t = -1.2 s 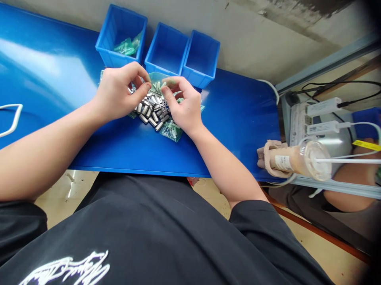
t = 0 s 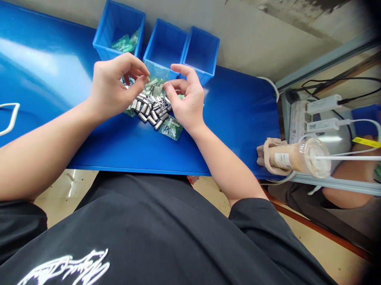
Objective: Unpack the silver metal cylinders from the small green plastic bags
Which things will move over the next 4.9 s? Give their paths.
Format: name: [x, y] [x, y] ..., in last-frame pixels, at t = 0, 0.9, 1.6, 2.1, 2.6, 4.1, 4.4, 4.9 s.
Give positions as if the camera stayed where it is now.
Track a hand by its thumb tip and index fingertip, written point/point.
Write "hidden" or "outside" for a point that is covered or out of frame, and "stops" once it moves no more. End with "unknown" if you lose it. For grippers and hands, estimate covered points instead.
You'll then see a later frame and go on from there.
left hand: [150, 82]/[145, 74] [146, 72]/[145, 69] [151, 83]/[140, 61] [149, 80]/[144, 73] [142, 78]/[143, 78] [141, 74]/[143, 71] [147, 82]/[142, 63] [147, 80]/[145, 63]
right hand: [164, 81]/[167, 69] [173, 75]/[161, 79] [164, 81]/[164, 75] [166, 81]/[163, 82] [164, 81]/[162, 83] [173, 77]/[161, 79] [168, 83]/[165, 82] [166, 82]/[165, 77]

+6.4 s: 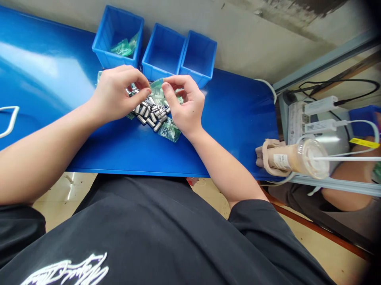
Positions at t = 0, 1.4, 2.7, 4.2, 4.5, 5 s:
small green plastic bag of cylinders: [158, 91] [155, 57] [111, 39] [118, 47] stops
small green plastic bag of cylinders: [170, 131] [170, 131] [169, 129] [162, 94] [159, 96] [163, 86]
left hand: [149, 92]/[144, 87] [146, 74]/[144, 73] [118, 70]/[112, 39] [155, 96]/[157, 79] [154, 96]/[153, 96] [151, 89]/[149, 92]
right hand: [165, 83]/[160, 82] [163, 85]/[155, 84] [167, 140]/[165, 126] [162, 88]/[156, 76] [166, 86]/[155, 81] [163, 85]/[164, 68]

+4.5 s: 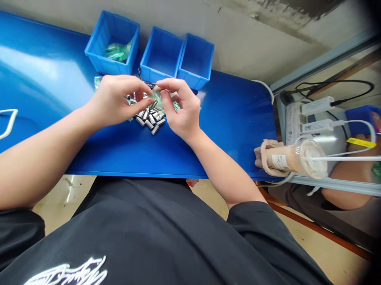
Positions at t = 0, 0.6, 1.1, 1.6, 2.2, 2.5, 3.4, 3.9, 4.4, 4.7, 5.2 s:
small green plastic bag of cylinders: [157, 98] [160, 88] [186, 79] [177, 81] [173, 91] [172, 90] [177, 82] [179, 80] [157, 88] [154, 94] [153, 92]
blue plastic bin with green bags: [113, 44] [113, 44] [114, 41] [116, 41] [115, 43] [113, 47] [115, 51] [113, 52] stops
empty blue plastic bin: [162, 55] [162, 55] [162, 55] [162, 55] [155, 61] stops
empty blue plastic bin: [196, 61] [196, 61] [196, 61] [196, 54] [191, 57] [188, 55] [189, 62] [188, 65] stops
left hand: [152, 98]/[151, 98] [149, 91]/[147, 94] [123, 69]/[126, 63] [129, 73]/[133, 62] [126, 69]/[129, 69] [132, 76]/[128, 75] [136, 77]/[130, 79] [136, 78]/[129, 81] [146, 87]/[145, 87] [143, 90]/[145, 90] [141, 86]/[141, 88]
right hand: [164, 89]/[153, 83] [160, 87]/[161, 71] [193, 73]/[188, 69] [179, 80]/[173, 77] [174, 86]/[168, 85] [172, 84]/[167, 85] [183, 76]/[177, 76] [184, 72]/[179, 74] [164, 87]/[162, 82] [158, 91]/[157, 88] [159, 89]/[159, 84]

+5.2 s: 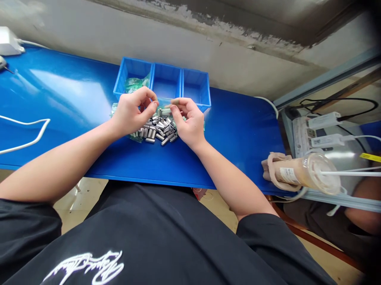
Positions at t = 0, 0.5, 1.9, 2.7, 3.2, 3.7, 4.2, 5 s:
small green plastic bag of cylinders: [165, 108] [166, 108] [166, 108] [166, 107] [166, 108] [167, 108] [165, 106] [165, 97]
left hand: [156, 104]/[155, 105] [157, 103]/[156, 106] [157, 105]/[158, 107] [157, 105]/[158, 107] [157, 105]/[158, 108] [157, 104]/[157, 107] [156, 102]/[156, 104] [158, 100]/[154, 86]

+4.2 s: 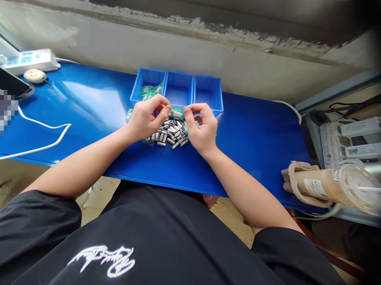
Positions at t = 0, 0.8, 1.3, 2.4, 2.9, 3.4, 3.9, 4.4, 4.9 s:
small green plastic bag of cylinders: [177, 112] [177, 103] [178, 106] [177, 108] [177, 98] [177, 106] [177, 118] [177, 118] [178, 106]
left hand: [168, 108]/[168, 110] [171, 107]/[167, 94] [168, 102]/[168, 102] [168, 104]/[170, 103] [163, 100]/[169, 101] [167, 108]/[164, 96] [171, 112]/[173, 111] [173, 114]/[172, 115] [171, 108]/[173, 107]

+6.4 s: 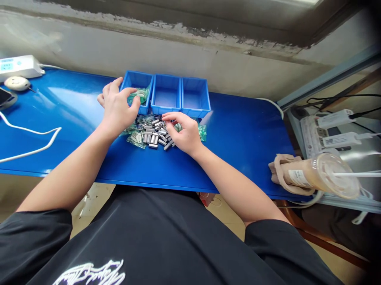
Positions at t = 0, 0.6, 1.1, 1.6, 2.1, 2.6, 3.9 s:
small green plastic bag of cylinders: [136, 139] [136, 139] [136, 139] [136, 139] [139, 138] [162, 105] [162, 114]
right hand: [166, 122]/[160, 121] [166, 119]/[160, 118] [167, 119]/[160, 118] [167, 118]/[160, 117] [167, 119]/[160, 118] [167, 116]/[164, 111] [169, 112]/[165, 117]

